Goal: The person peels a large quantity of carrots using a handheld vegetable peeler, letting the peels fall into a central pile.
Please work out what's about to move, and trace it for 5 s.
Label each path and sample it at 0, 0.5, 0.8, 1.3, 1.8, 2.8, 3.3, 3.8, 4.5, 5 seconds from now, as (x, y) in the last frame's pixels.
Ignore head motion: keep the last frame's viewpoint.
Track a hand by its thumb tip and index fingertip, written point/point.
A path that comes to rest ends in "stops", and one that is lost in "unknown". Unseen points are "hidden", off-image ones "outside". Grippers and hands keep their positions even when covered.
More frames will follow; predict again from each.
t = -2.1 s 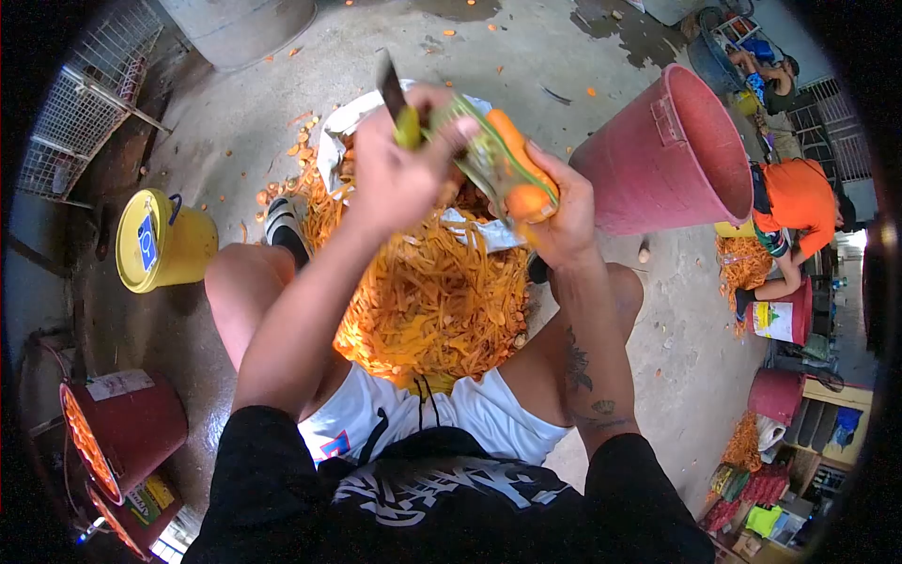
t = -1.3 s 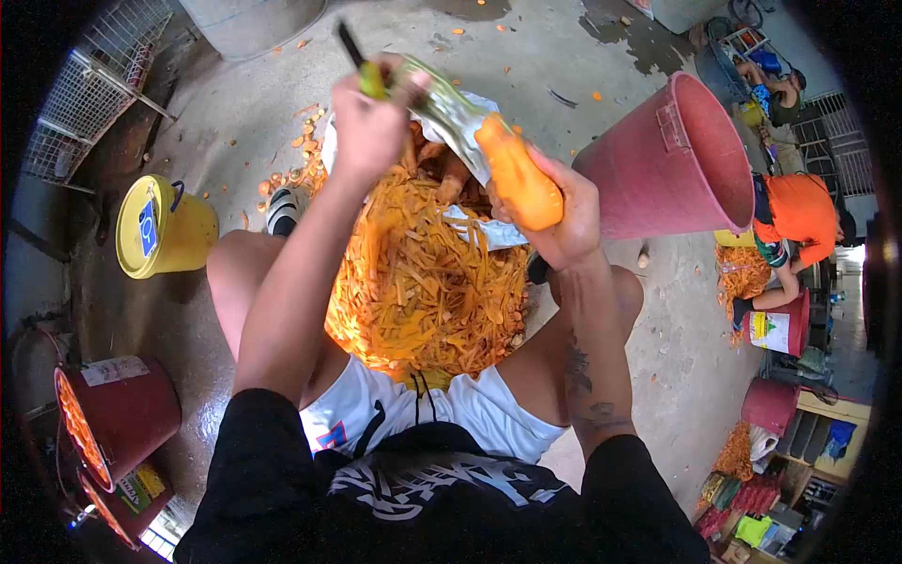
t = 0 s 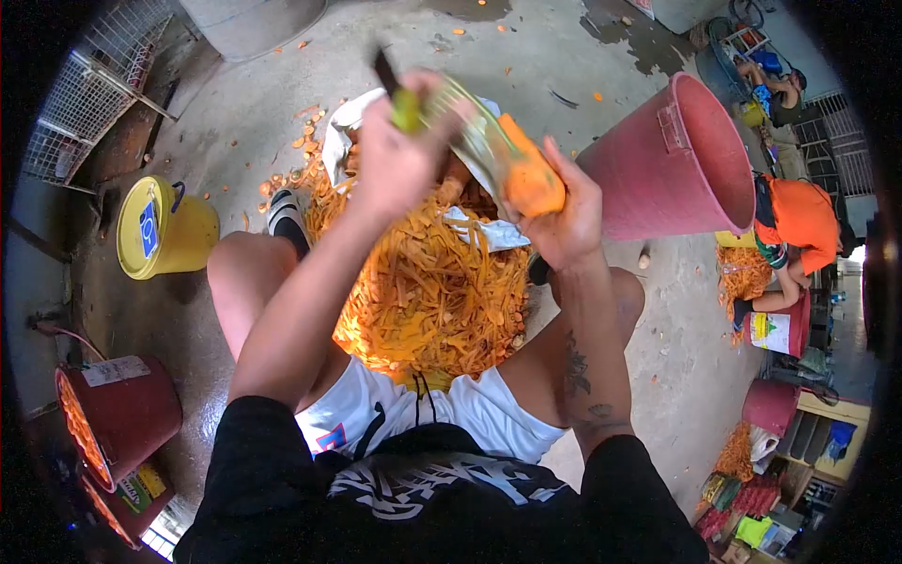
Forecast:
green-handled knife: (399, 96) (379, 84) (461, 125) (448, 132) (493, 169) (305, 70) (292, 70) (373, 98) (441, 116) (363, 69)
green vegetable peeler: (476, 137) (459, 116) (456, 159) (440, 193) (454, 236) (308, 116) (287, 104) (362, 144) (429, 155) (350, 138)
short peeled carrot: (527, 169) (523, 178) (531, 163) (557, 158) (523, 186) (334, 96) (358, 89) (310, 101) (636, 211) hidden
left hand: (468, 103)/(455, 109) (448, 95)/(440, 101) (435, 142)/(434, 128) (429, 155)/(423, 146) (457, 182)/(457, 168) (296, 96)/(293, 87) (276, 93)/(278, 83) (345, 122)/(353, 103) (416, 142)/(415, 127) (340, 99)/(343, 89)
right hand: (551, 142)/(508, 134) (554, 149)/(507, 147) (561, 145)/(518, 141) (610, 140)/(541, 117) (512, 176)/(509, 182) (408, 125)/(415, 134) (394, 122)/(416, 119) (466, 109)/(449, 129) (652, 172)/(613, 159) (611, 92)/(596, 89)

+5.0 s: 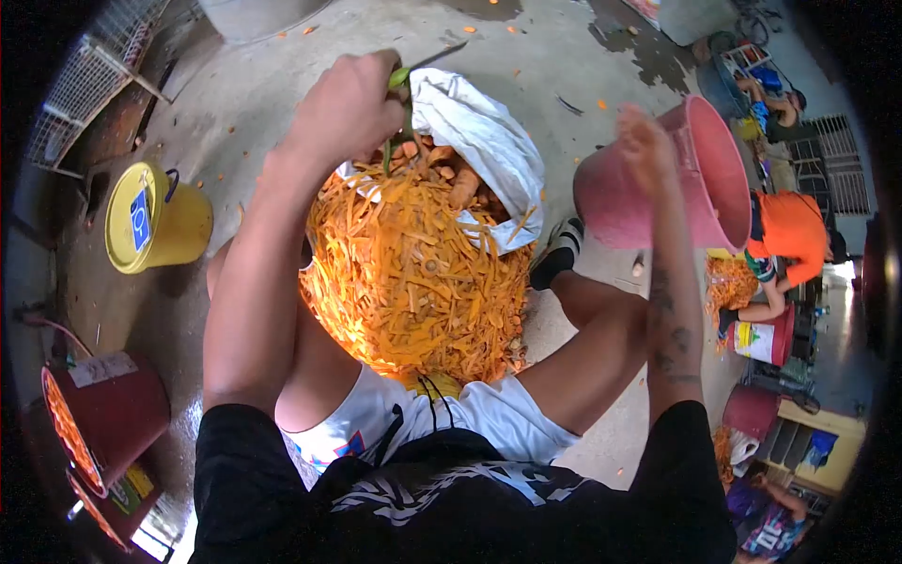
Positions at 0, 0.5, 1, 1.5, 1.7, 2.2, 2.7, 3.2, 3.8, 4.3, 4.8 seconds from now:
green-handled knife: (413, 68) (384, 62) (376, 42) (445, 88) (473, 110) (443, 53) (504, 120) (408, 47) (425, 50) (480, 92) (512, 112)
green vegetable peeler: (392, 141) (366, 133) (370, 99) (448, 206) (499, 150) (501, 100) (553, 178) (473, 92) (493, 100) (539, 145) (563, 174)
medium tapered carrot: hidden hidden (473, 99) (585, 180) (582, 178) (568, 191) (575, 188) (567, 204) (569, 205) (577, 197) (581, 201)
left hand: (385, 98)/(387, 86) (350, 89)/(353, 79) (354, 75)/(357, 64) (459, 163)/(451, 152) (504, 133)/(490, 127) (497, 82)/(485, 85) (540, 130)/(523, 133) (466, 73)/(457, 74) (482, 74)/(473, 79) (534, 121)/(517, 121) (565, 154)/(557, 146)
right hand: (640, 117)/(624, 111) (403, 139)/(424, 130) (482, 91)/(462, 98) (586, 179)/(577, 168) (598, 159)/(570, 153) (587, 170)/(552, 162) (600, 168)/(563, 155) (587, 180)/(549, 171) (595, 181)/(555, 173) (601, 179)/(562, 165) (604, 182)/(566, 166)

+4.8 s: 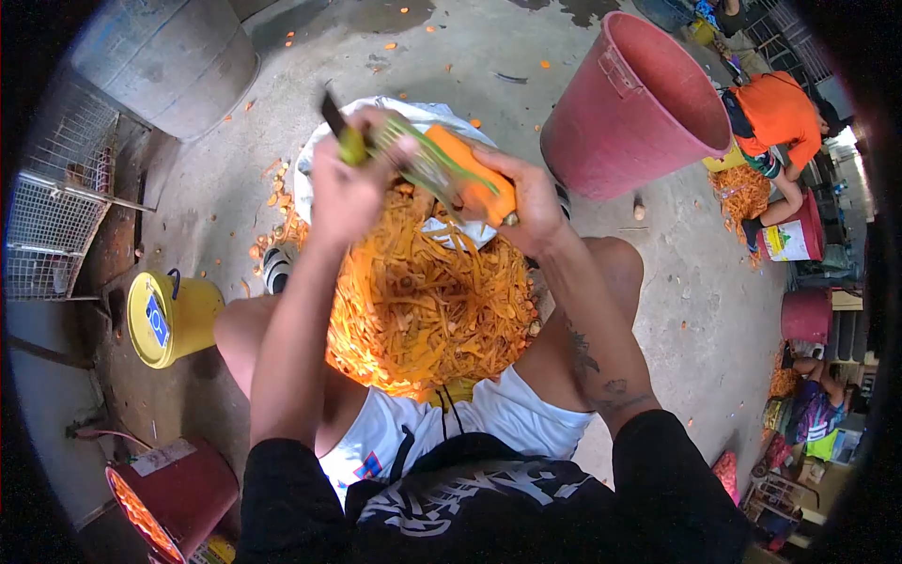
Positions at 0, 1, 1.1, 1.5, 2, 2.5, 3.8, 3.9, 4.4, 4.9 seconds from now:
green-handled knife: (344, 133) (267, 126) (320, 138) (322, 142) (346, 160) (269, 127) (462, 193) (458, 191) (408, 146) (440, 180)
green vegetable peeler: (423, 159) (347, 119) (396, 147) (399, 152) (431, 181) (351, 123) (444, 249) (446, 244) (400, 209) hidden
medium tapered carrot: (472, 173) (462, 180) (473, 170) (472, 172) (471, 175) (469, 178) (472, 165) (470, 161) (439, 175) (453, 173)
left hand: (413, 141)/(406, 137) (330, 109)/(325, 112) (383, 133)/(376, 133) (387, 134)/(380, 131) (402, 150)/(395, 145) (329, 112)/(323, 121) (438, 214)/(429, 194) (438, 208)/(427, 190) (389, 167)/(375, 161) (418, 198)/(403, 187)
right hand: (484, 143)/(446, 146) (473, 151)/(431, 163) (480, 142)/(437, 152) (476, 150)/(435, 154) (483, 145)/(443, 152) (482, 152)/(444, 151) (488, 153)/(463, 161) (487, 151)/(459, 153) (454, 162)/(427, 171) (471, 163)/(442, 175)

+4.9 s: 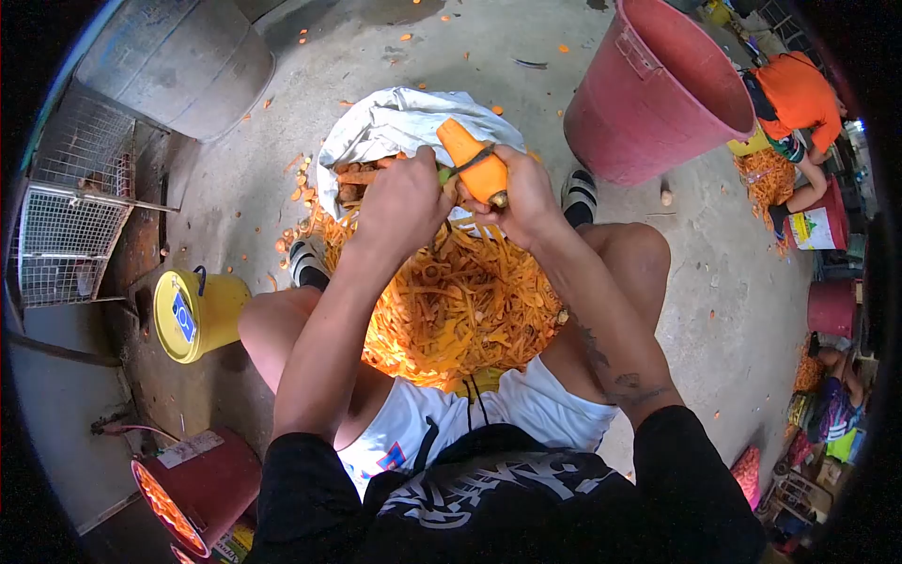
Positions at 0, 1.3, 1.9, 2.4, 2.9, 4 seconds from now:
green-handled knife: (459, 168) (412, 157) (292, 118) (290, 122) (398, 132) (333, 101)
green vegetable peeler: hidden (401, 231) (303, 161) (294, 160) (397, 166) (397, 125)
medium tapered carrot: (472, 161) (493, 174) hidden hidden hidden hidden
large thick carrot: hidden hidden hidden (422, 171) (497, 146) (488, 202)
left hand: (438, 187)/(423, 177) (396, 187)/(384, 176) (283, 149)/(286, 138) (283, 143)/(283, 134) (369, 159)/(377, 138) (389, 108)/(380, 114)
right hand: (490, 149)/(460, 163) (507, 163)/(477, 160) (466, 87)/(458, 85) (431, 186)/(430, 161) (497, 120)/(489, 129) (496, 159)/(454, 177)

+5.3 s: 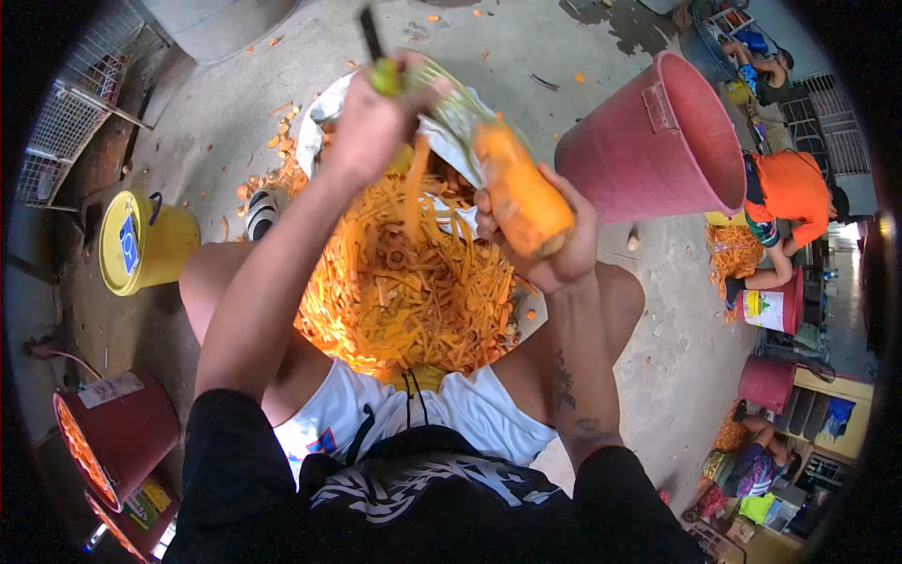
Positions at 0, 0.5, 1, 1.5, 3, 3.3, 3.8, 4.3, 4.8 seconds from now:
green-handled knife: (379, 62) (390, 70) (328, 44) (389, 77) (368, 82) (312, 48) (354, 75) (416, 139) (355, 79)
green vegetable peeler: (451, 103) (469, 137) (409, 72) (475, 144) (462, 126) (408, 71) (447, 107) (500, 184) (446, 118)
large thick carrot: (520, 188) (529, 201) (521, 199) (529, 199) (533, 189) (519, 201) (526, 190) (539, 186) (523, 201)
left hand: (447, 86)/(429, 92) (465, 99)/(451, 100) (396, 47)/(382, 59) (465, 96)/(446, 101) (454, 89)/(439, 95) (391, 47)/(382, 58) (433, 81)/(420, 89) (475, 116)/(460, 110) (432, 94)/(417, 100)
right hand: (554, 165)/(495, 163) (557, 178)/(500, 174) (558, 177)/(493, 172) (555, 177)/(494, 166) (570, 168)/(509, 160) (559, 178)/(496, 175) (567, 174)/(507, 171) (580, 167)/(517, 160) (563, 183)/(507, 177)

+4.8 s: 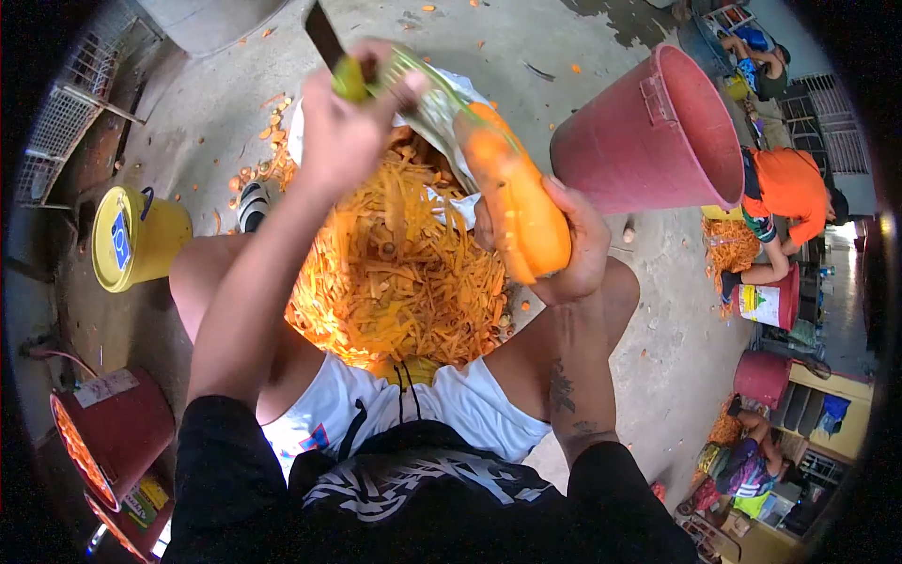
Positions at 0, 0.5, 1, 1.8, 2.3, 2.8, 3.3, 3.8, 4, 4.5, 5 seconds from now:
green-handled knife: (341, 66) (294, 41) (325, 60) (373, 80) (486, 198) (485, 191) (478, 205) (476, 210) (446, 142) (453, 150) (389, 118)
green vegetable peeler: (437, 106) (393, 61) (429, 93) (408, 107) (458, 243) (457, 255) (455, 295) (453, 274) (435, 199) (428, 225) (374, 179)
large thick carrot: (517, 192) (506, 192) (519, 185) (516, 181) (517, 182) (517, 180) (507, 198) (512, 189) (544, 175) (502, 179) (526, 142)
left hand: (422, 80)/(406, 87) (377, 41)/(366, 47) (415, 65)/(402, 68) (394, 94)/(391, 84) (450, 210)/(449, 192) (458, 217)/(459, 197) (475, 257)/(469, 250) (465, 253)/(465, 232) (437, 165)/(428, 155) (424, 167)/(424, 150) (362, 146)/(363, 131)
right hand: (558, 173)/(501, 167) (551, 176)/(491, 174) (560, 165)/(497, 163) (547, 191)/(508, 143) (531, 203)/(508, 155) (526, 197)/(508, 153) (533, 230)/(501, 159) (522, 216)/(516, 149) (553, 193)/(541, 141) (493, 220)/(505, 180) (511, 172)/(501, 160)

